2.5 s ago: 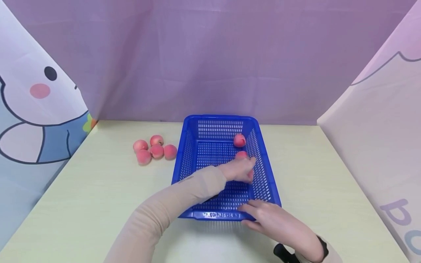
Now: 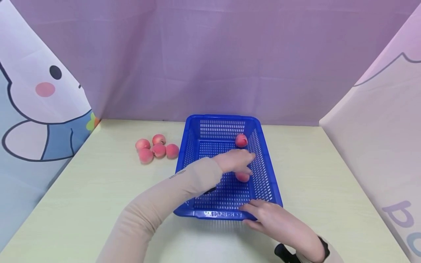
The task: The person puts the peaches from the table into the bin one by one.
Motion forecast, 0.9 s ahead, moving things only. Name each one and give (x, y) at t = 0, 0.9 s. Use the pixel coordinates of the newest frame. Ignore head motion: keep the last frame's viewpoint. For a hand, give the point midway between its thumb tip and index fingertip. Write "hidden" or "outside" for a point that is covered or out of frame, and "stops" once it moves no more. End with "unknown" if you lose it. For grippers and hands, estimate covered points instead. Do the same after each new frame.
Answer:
left hand: (252, 166) (246, 154)

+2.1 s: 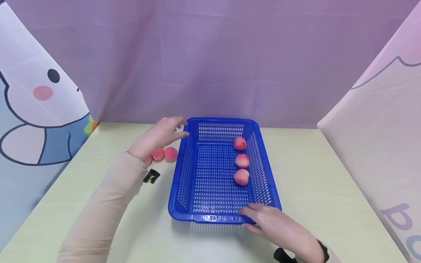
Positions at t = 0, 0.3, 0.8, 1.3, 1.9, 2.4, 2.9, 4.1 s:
pink peach: (170, 154) (170, 154) (170, 154) (170, 154) (172, 153) (172, 154) (173, 153) (179, 134)
left hand: (187, 129) (180, 131) (173, 138) (173, 144) (176, 152) (174, 154) (171, 153) (179, 134)

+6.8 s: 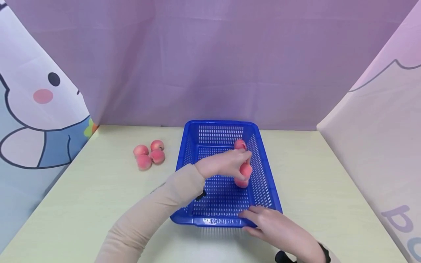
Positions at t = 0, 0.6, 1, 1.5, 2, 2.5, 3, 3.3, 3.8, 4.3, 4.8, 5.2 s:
pink peach: (245, 171) (251, 181) (252, 186) (253, 190) (252, 192) (250, 196) (250, 197) (249, 197) (245, 196) stops
left hand: (248, 172) (253, 182) (254, 187) (256, 191) (254, 195) (254, 198) (253, 199) (251, 199) (253, 197) (253, 187) (247, 173) (239, 164)

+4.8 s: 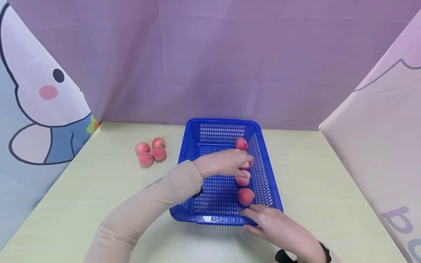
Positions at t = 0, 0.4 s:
left hand: (249, 173) (241, 165)

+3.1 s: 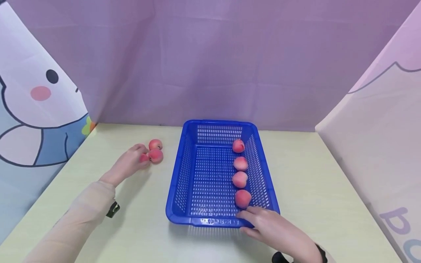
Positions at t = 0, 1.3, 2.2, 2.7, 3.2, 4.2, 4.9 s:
pink peach: (143, 160) (143, 161) (143, 161) (143, 157) (145, 151) (172, 136) (204, 130)
left hand: (146, 158) (144, 158) (144, 159) (142, 157) (145, 152) (173, 136) (204, 127)

